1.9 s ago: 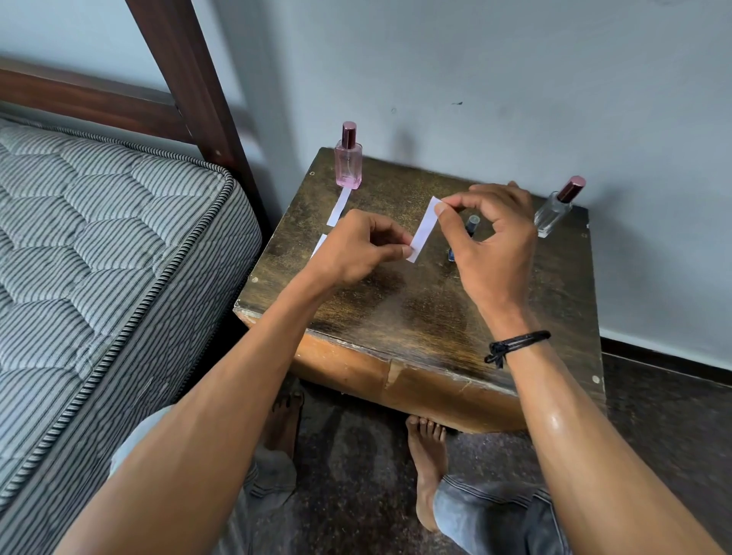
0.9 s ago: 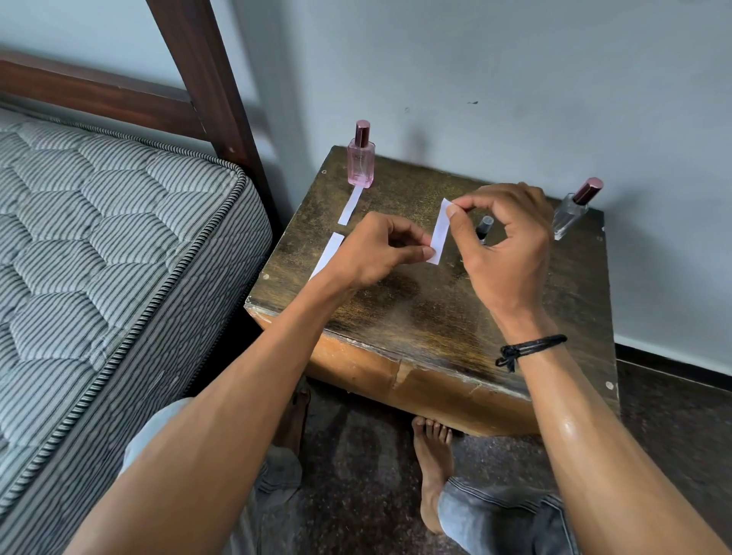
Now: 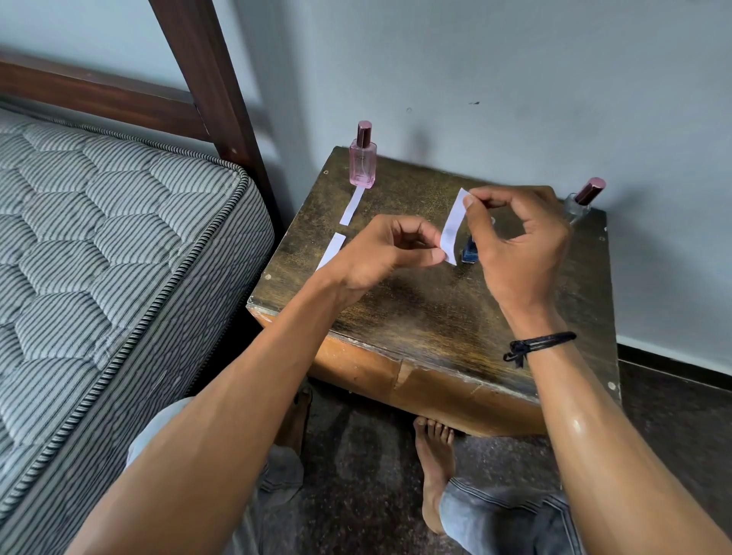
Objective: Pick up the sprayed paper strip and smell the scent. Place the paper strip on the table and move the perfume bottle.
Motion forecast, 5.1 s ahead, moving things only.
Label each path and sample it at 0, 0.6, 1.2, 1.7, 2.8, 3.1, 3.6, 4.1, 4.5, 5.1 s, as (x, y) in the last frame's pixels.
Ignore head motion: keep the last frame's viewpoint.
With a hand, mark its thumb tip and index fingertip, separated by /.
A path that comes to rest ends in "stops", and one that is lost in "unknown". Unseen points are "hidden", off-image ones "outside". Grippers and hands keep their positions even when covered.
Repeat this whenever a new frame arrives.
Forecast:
white paper strip: (452, 227) (451, 228) (451, 232) (454, 224) (452, 234) (458, 234) (453, 238) (443, 241) (433, 261) (425, 263)
left hand: (438, 260)/(437, 252) (432, 258)/(432, 252) (429, 264)/(432, 255) (432, 260)/(439, 246) (433, 266)/(430, 267) (432, 268)/(431, 267) (427, 258)/(430, 260) (418, 210)/(421, 204) (430, 227)/(428, 226) (424, 235)/(421, 237)
right hand: (473, 198)/(474, 197) (474, 198)/(476, 198) (474, 198)/(476, 199) (486, 192)/(488, 198) (476, 200)/(477, 205) (484, 196)/(487, 200) (474, 205)/(475, 208) (456, 212)/(458, 213) (444, 218)/(447, 215) (468, 214)/(485, 182)

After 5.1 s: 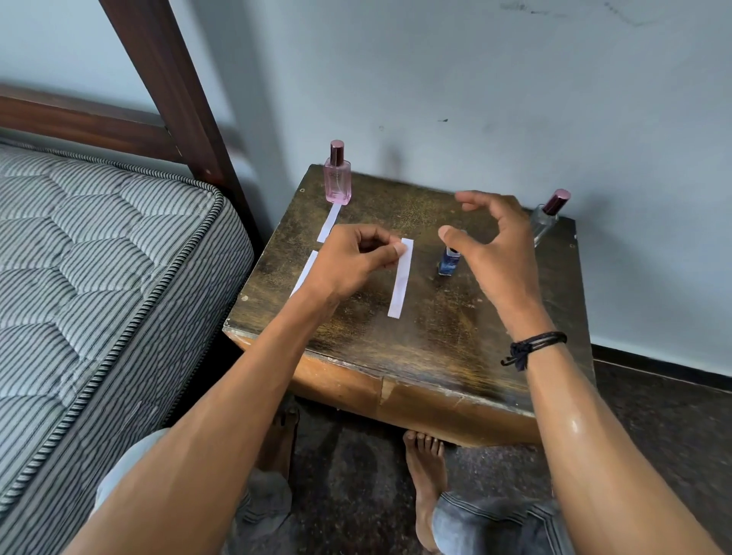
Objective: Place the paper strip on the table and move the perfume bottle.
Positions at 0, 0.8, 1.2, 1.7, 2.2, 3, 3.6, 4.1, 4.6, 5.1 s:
white paper strip: (401, 278) (412, 259) (423, 241) stops
small blue spray bottle: (450, 259) (464, 238) (464, 231) (467, 233) (459, 217) (438, 195) stops
left hand: (399, 251)/(397, 253) (416, 228)/(413, 231) (423, 211)/(418, 213) (421, 212)/(419, 209) (423, 218)/(424, 216) (428, 216)/(423, 214) (428, 216)/(423, 214) (429, 216)/(422, 215) (415, 208)/(417, 209) (321, 234)/(323, 233)
right hand: (441, 229)/(455, 198) (441, 256)/(442, 241) (443, 245)/(445, 235) (451, 245)/(451, 228) (447, 232)/(453, 219) (435, 212)/(435, 194) (435, 219)/(435, 200) (435, 218)/(435, 199) (444, 218)/(469, 174) (464, 222)/(458, 212)

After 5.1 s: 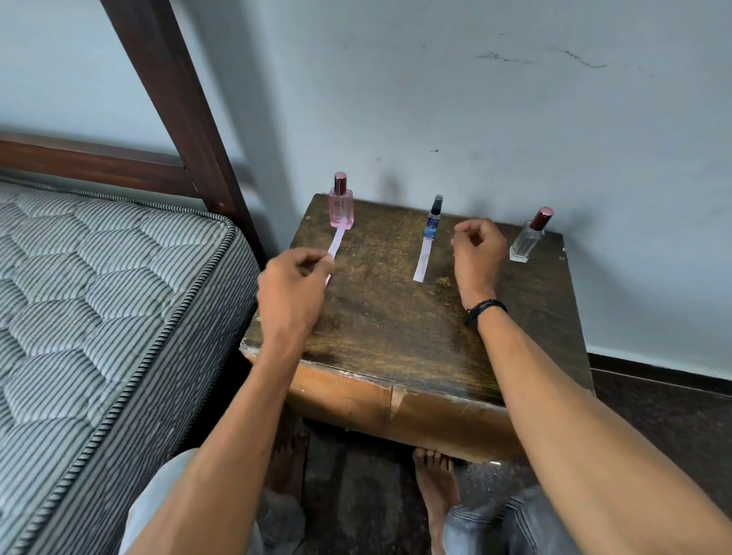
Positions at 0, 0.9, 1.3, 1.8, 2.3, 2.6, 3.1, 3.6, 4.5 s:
stack of paper strips: (314, 303) (314, 303) (314, 303) (314, 303) (314, 308) (320, 312) (315, 308) (310, 295) (297, 298)
white paper strip: hidden hidden hidden hidden hidden (337, 288) (336, 282) (330, 292) (343, 271)
left hand: (330, 256)/(332, 255) (305, 294)/(311, 285) (305, 296)/(310, 288) (313, 297)/(313, 289) (309, 294)/(313, 286) (302, 300)/(311, 283) (318, 278)/(315, 272) (313, 272)/(305, 256) (309, 274)/(323, 263)
right hand: (460, 240)/(453, 231) (300, 327)/(303, 299) (303, 328)/(304, 309) (305, 325)/(305, 309) (315, 306)/(321, 309) (350, 275)/(345, 282) (360, 271)/(353, 272) (345, 292)/(331, 278) (366, 276)/(373, 271)

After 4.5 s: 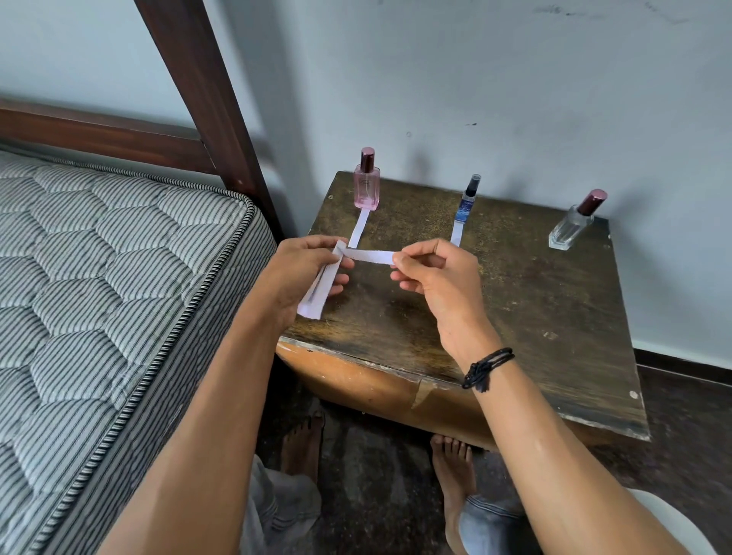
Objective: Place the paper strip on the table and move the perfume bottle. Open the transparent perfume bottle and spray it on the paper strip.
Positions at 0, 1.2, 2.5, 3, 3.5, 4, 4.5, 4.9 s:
stack of paper strips: (321, 284) (311, 306) (349, 290) (365, 299) (364, 301) (356, 294) stops
white paper strip: (371, 256) (379, 264) (449, 225) (451, 244) (513, 273) (498, 291) (510, 302) (511, 302)
left hand: (334, 258)/(348, 247) (347, 262)/(355, 274) (346, 265)/(346, 256) (348, 262)/(351, 269) (343, 259)/(337, 258) (455, 292)/(463, 269) (483, 302)/(482, 271) (485, 300)/(480, 272)
right hand: (396, 263)/(403, 257) (410, 262)/(402, 264) (478, 244)/(476, 238) (483, 251)/(479, 249) (536, 274)/(533, 274) (528, 306)/(515, 307) (558, 324)/(514, 308) (557, 311)/(525, 303)

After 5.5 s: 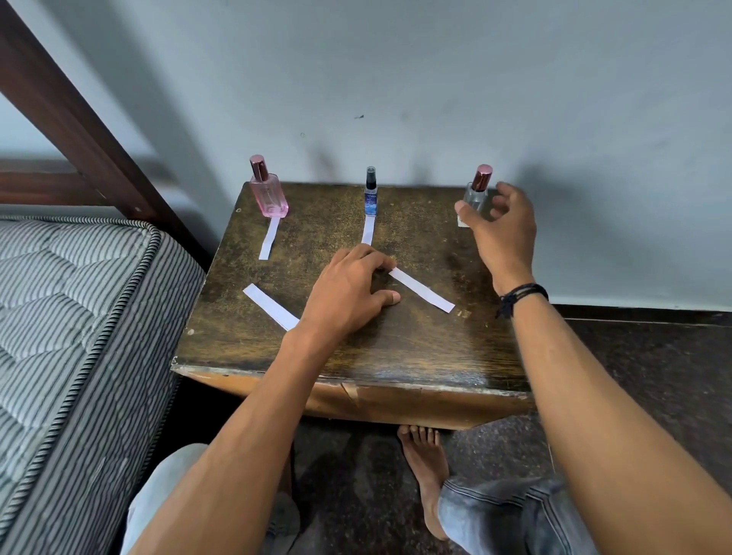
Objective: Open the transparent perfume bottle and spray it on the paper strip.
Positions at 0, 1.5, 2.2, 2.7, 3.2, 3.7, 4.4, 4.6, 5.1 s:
stack of paper strips: (271, 308) (249, 333) (250, 317) stops
clear glass perfume bottle: (472, 206) (473, 206) (408, 233) (392, 272) (410, 276) (440, 268) (464, 259) (462, 265) (456, 281)
metallic pink bottle cap: (482, 177) (481, 178) (406, 196) (375, 251) (337, 250) (344, 271) hidden hidden hidden
left hand: (398, 293)/(391, 263) (266, 285)/(268, 278) (353, 254)/(347, 243) (378, 234)/(379, 228) (344, 227)/(342, 226) (362, 272)/(364, 264) (394, 266)/(385, 257) (390, 262)/(383, 261) (392, 257)/(393, 261)
right hand: (458, 201)/(495, 186) (454, 203)/(468, 204) (389, 234)/(397, 226) (372, 283)/(377, 263) (397, 288)/(400, 261) (420, 269)/(423, 254) (457, 237)/(453, 222) (441, 253)/(451, 217) (428, 279)/(430, 237)

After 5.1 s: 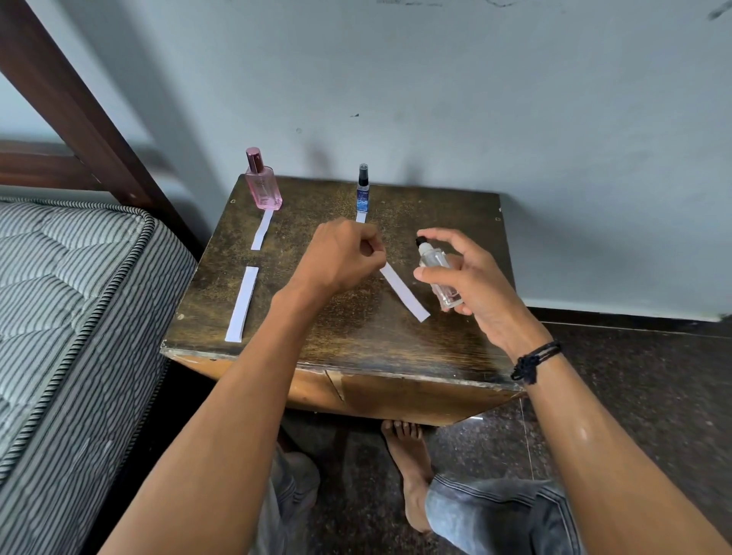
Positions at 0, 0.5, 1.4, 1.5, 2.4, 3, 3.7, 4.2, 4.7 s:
white paper strip: (404, 292) (379, 308) (376, 308) stops
clear glass perfume bottle: (439, 276) (408, 293) (398, 306) (398, 306) (402, 310) (397, 317) (402, 314) (401, 313) (408, 306)
left hand: (380, 251)/(381, 256) (375, 266)/(381, 265) (371, 267)/(377, 265) (370, 267)/(377, 265) (370, 266)/(374, 266) (367, 267)/(370, 266) (367, 268)/(371, 267) (366, 268)/(370, 265) (363, 263)/(368, 264)
right hand: (413, 273)/(417, 233) (383, 299)/(379, 271) (381, 313)/(373, 286) (381, 314)/(373, 286) (387, 320)/(375, 294) (381, 326)/(372, 299) (387, 324)/(376, 297) (385, 322)/(375, 296) (391, 316)/(381, 288)

